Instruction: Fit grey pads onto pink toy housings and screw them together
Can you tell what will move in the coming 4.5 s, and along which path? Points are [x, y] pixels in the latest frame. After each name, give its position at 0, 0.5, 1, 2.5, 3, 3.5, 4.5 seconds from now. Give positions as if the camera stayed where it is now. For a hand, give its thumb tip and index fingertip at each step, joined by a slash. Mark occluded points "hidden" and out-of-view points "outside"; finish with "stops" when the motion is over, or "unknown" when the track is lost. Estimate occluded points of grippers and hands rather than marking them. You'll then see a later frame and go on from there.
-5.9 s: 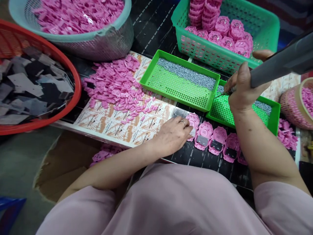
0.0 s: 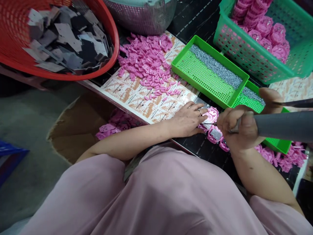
grey electric screwdriver: [276, 126] [312, 99] outside [297, 121] [290, 113] [284, 106] outside
left hand: [203, 130]/[206, 118] [204, 129]/[206, 119] [202, 131]/[205, 119] [203, 132]/[208, 126] [205, 132]/[209, 127] [204, 132]/[208, 127] [210, 145]/[224, 134]

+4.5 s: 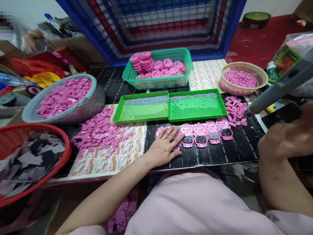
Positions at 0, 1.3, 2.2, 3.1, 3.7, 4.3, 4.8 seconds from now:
pink toy housing with grey pad: [161, 133] [143, 151] [141, 155] [141, 155] [140, 157] stops
pink toy housing with grey pad: [175, 135] [156, 158] [154, 159] [154, 159] [162, 151] [166, 151] [168, 149]
pink toy housing with black pad: [187, 136] [169, 153] [167, 154] stops
pink toy housing with black pad: [200, 135] [182, 154] stops
pink toy housing with dark grey pad: [213, 133] [192, 144] [194, 153] stops
pink toy housing with black pad: [224, 129] [201, 142] [204, 152] stops
left hand: [181, 152]/[184, 135] [160, 172]/[161, 151] [145, 173]/[151, 161] [144, 172]/[150, 163] [159, 173]/[161, 159] [159, 169]/[161, 157] [158, 168]/[161, 157]
right hand: [259, 124]/[299, 110] [187, 165]/[177, 150] [122, 146]/[124, 145] [139, 147]/[143, 139] [135, 134]/[137, 132] [147, 145]/[155, 142] [133, 137]/[135, 135]

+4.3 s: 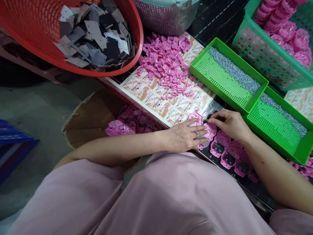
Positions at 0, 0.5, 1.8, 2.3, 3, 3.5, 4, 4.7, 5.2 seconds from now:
pink toy housing with black pad: [220, 144] [220, 144] [219, 142] [219, 141] [220, 141] [218, 139] stops
left hand: [200, 147]/[208, 139] [201, 147]/[209, 139] [211, 157]/[220, 148] [210, 149]/[220, 148] [213, 149]/[220, 150] [212, 154]/[217, 148] [175, 103]/[173, 99] [186, 94]/[187, 95] [185, 89]/[192, 87]
right hand: [206, 118]/[208, 119] [199, 99]/[198, 97] [192, 102]/[188, 101] [229, 126]/[229, 126] [221, 119]/[224, 114] [189, 96]/[189, 95] [191, 94]/[191, 96] [196, 94]/[195, 91] unknown

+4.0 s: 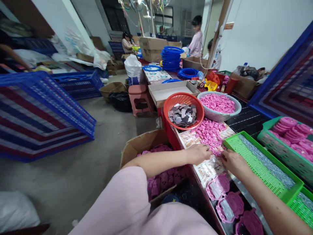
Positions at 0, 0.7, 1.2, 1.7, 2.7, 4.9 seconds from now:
left hand: [209, 158]/[208, 155] [219, 155]/[220, 156] [221, 151]/[225, 152] [240, 170]/[237, 167] outside [224, 156]/[222, 154]

